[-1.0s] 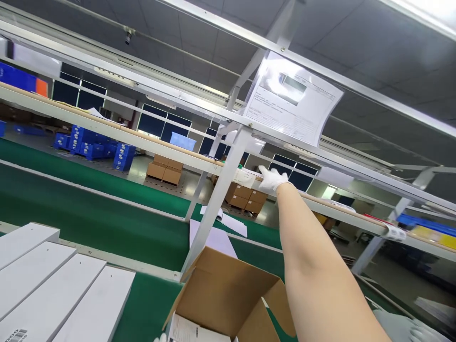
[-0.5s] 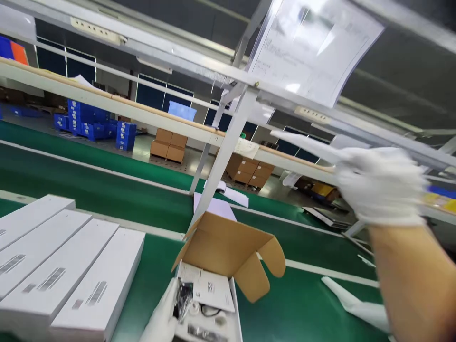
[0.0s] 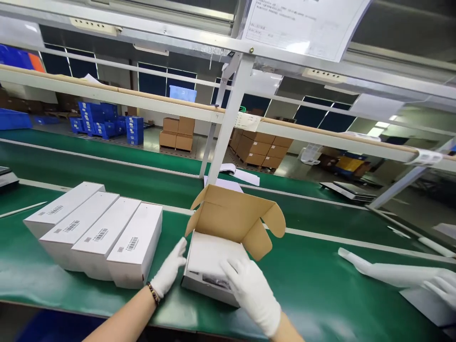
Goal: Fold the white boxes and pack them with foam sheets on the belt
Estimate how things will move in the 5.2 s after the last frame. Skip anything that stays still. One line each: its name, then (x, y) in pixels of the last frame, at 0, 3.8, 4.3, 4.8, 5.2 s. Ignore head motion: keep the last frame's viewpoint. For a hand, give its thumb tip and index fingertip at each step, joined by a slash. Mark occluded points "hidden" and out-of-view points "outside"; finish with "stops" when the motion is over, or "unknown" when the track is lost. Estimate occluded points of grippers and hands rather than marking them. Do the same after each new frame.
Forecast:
white cardboard box with brown interior: (217, 261) (228, 245) (224, 260) (230, 268) (227, 271)
right hand: (233, 270)/(221, 265) (262, 250)/(254, 244) (264, 259)/(247, 253) (254, 299)/(258, 264) (252, 304)/(253, 261)

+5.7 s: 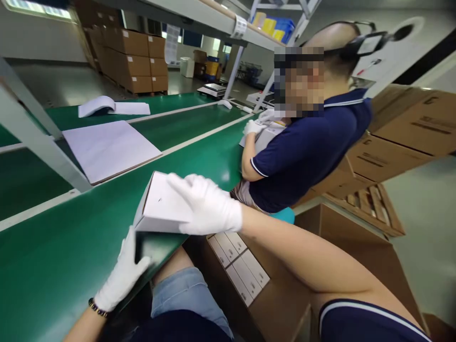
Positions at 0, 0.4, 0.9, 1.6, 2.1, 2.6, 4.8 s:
white cardboard box with brown interior: (167, 204) (287, 205) (254, 253) (252, 233) (249, 229) (246, 228) hidden
left hand: (150, 253)/(134, 226) (166, 254)/(170, 235) (168, 251)/(171, 237) (171, 253)/(175, 239) (178, 253)/(179, 235) (170, 254)/(179, 234) unknown
right hand: (180, 227)/(167, 177) (279, 211)/(305, 185) (252, 250)/(255, 237) (245, 225)/(246, 223) (238, 229)/(239, 226) (223, 216)/(235, 208) unknown

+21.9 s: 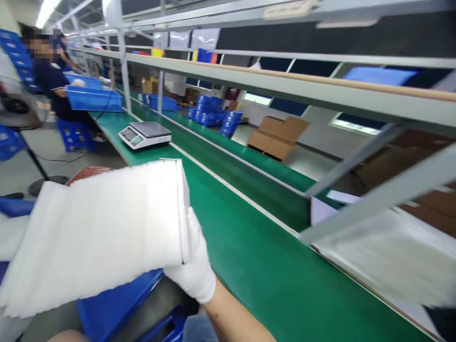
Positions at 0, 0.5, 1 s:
thick stack of white foam sheets: (100, 233) outside outside
right hand: (159, 266)/(192, 213) outside (443, 304)/outside

